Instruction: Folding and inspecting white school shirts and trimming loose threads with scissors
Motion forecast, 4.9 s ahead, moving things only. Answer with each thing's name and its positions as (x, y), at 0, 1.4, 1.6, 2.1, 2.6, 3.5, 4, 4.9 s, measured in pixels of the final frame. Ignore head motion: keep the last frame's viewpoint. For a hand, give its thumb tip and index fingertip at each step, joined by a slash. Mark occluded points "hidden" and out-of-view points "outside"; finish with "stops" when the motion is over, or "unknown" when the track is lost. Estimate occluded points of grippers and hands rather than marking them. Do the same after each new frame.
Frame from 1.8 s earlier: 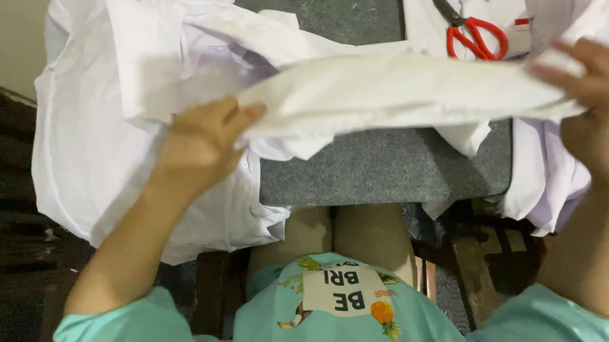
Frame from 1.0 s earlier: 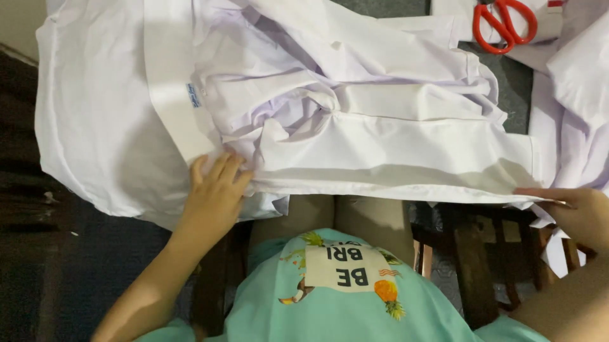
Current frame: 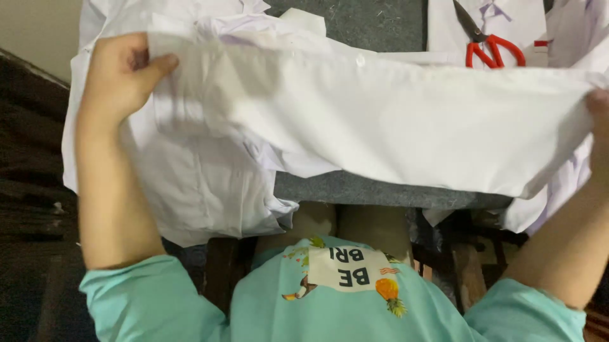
white school shirt with crest badge: (333, 109) (325, 117) (327, 122) (327, 136) (325, 138) (343, 148) (346, 170) (352, 131)
left hand: (174, 60)/(144, 74) (194, 216)/(205, 215) (241, 196)/(220, 185) (202, 217)/(193, 209) (187, 58)/(136, 26) (176, 114)/(193, 115) (257, 55)/(249, 60) outside
right hand: (592, 92)/(593, 90) (512, 193)/(502, 207) (508, 190)/(506, 201) (497, 222)/(496, 215) (432, 108)/(443, 109) (560, 135)/(560, 134) (556, 126)/(559, 133) (564, 57)/(576, 68)

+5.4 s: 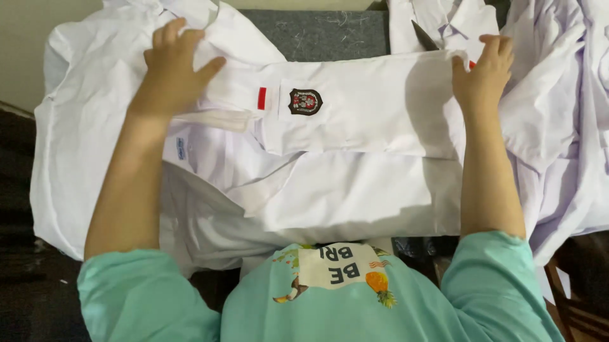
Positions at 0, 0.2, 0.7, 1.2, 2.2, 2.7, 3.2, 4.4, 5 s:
left hand: (221, 62)/(203, 35) (326, 163)/(321, 123) (334, 177)/(339, 145) (350, 181)/(358, 156) (349, 181)/(358, 156) (348, 188)/(352, 163) (243, 46)/(215, 23) (214, 31)/(203, 42) (202, 29)/(196, 30)
right hand: (459, 59)/(482, 42) (367, 137)/(367, 109) (406, 158)/(425, 134) (391, 163)/(383, 141) (451, 143)/(488, 137) (444, 131)/(478, 130) (302, 118)/(312, 79) (458, 56)/(464, 66) (466, 37)/(466, 47)

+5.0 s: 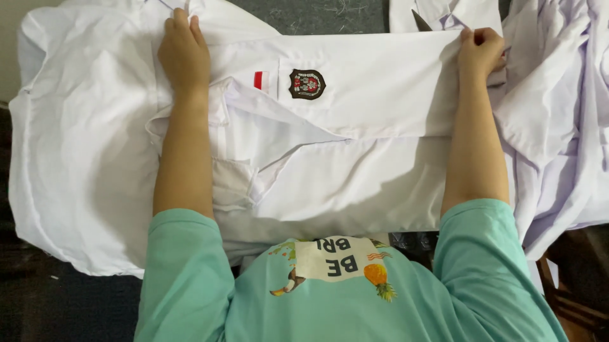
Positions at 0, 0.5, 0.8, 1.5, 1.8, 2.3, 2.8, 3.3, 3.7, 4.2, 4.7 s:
white school shirt with crest badge: (324, 135) (323, 140) (324, 143) (317, 148) (317, 147) (315, 158) (315, 152) (311, 145) (312, 140) (319, 140) (319, 140)
left hand: (192, 18)/(186, 19) (210, 71)/(189, 40) (239, 218)/(233, 170) (137, 107)/(137, 133) (145, 102)/(142, 132) (216, 141)/(176, 111) (182, 114)/(167, 115) (196, 73)/(165, 33) (209, 97)/(214, 93) (227, 118)/(228, 110) (233, 119)/(237, 110)
right hand: (468, 29)/(468, 40) (477, 62)/(482, 60) (463, 154)/(467, 159) (489, 162)/(495, 163) (486, 162)/(493, 164) (379, 165)/(381, 157) (225, 134)/(227, 125) (224, 145)/(225, 134) (223, 149)/(217, 142) (236, 133)/(238, 129) (239, 125)/(241, 122)

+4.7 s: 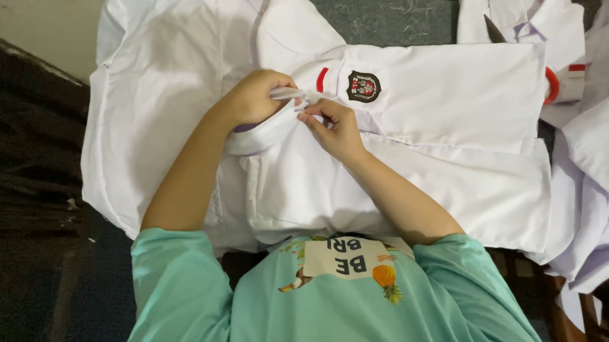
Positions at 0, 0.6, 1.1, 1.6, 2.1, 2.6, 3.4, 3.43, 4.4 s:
left hand: (297, 108)/(300, 100) (297, 114)/(300, 107) (291, 118)/(302, 110) (291, 122)/(300, 115) (301, 115)/(298, 115) (294, 104)/(291, 109) (299, 150)/(288, 120) (297, 151)/(287, 117) (338, 122)/(356, 96)
right hand: (300, 115)/(302, 113) (303, 121)/(305, 120) (298, 119)/(309, 110) (301, 120)/(306, 120) (306, 122)/(302, 117) (306, 115)/(300, 115) (298, 116)/(295, 110) (297, 117)/(293, 110) (328, 136)/(330, 131)

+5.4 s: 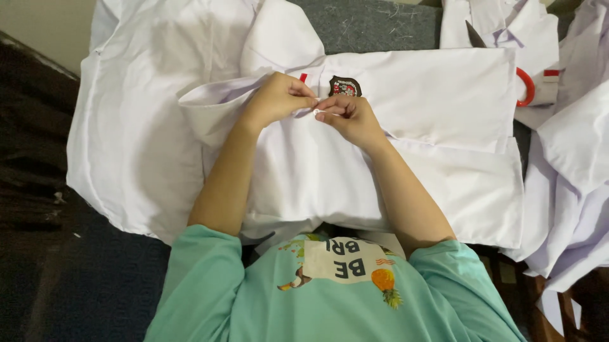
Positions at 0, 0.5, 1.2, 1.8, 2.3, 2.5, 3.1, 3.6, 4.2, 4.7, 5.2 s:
left hand: (315, 103)/(316, 100) (310, 107)/(311, 105) (312, 115)/(311, 113) (307, 117)/(305, 114) (304, 118)/(306, 115) (306, 120)/(310, 112) (340, 113)/(345, 110) (355, 120)/(356, 118) (355, 119)/(355, 114) (354, 123)/(356, 118) (352, 130)/(354, 112)
right hand: (319, 119)/(318, 110) (315, 119)/(314, 115) (310, 116)/(320, 95) (314, 118)/(316, 116) (312, 118)/(314, 114) (327, 125)/(337, 111) (350, 139)/(348, 128) (358, 133)/(358, 125) (359, 131)/(360, 127) stops

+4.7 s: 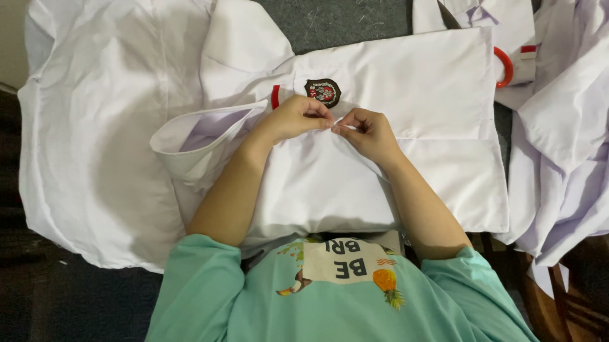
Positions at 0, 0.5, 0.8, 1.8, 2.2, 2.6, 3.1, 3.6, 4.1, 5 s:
white school shirt with crest badge: (338, 133) (338, 133) (339, 133) (336, 138) (330, 139) (336, 144) (340, 133) (340, 124) (341, 137) (349, 155)
left hand: (332, 127)/(333, 120) (331, 133)/(331, 114) (332, 132)/(327, 124) (290, 119)/(283, 110) (274, 119)/(272, 122) (169, 126)/(108, 112) (135, 115)/(136, 119) (131, 121)/(95, 97) (225, 205)/(206, 226) (340, 182)/(337, 162)
right hand: (337, 130)/(338, 124) (339, 129)/(340, 125) (340, 126)/(340, 125) (405, 149)/(425, 148) (465, 148)/(492, 146) (506, 131)/(508, 129) (494, 103)/(503, 122) (494, 106)/(511, 108) (492, 196)/(515, 206) (456, 169)/(459, 161)

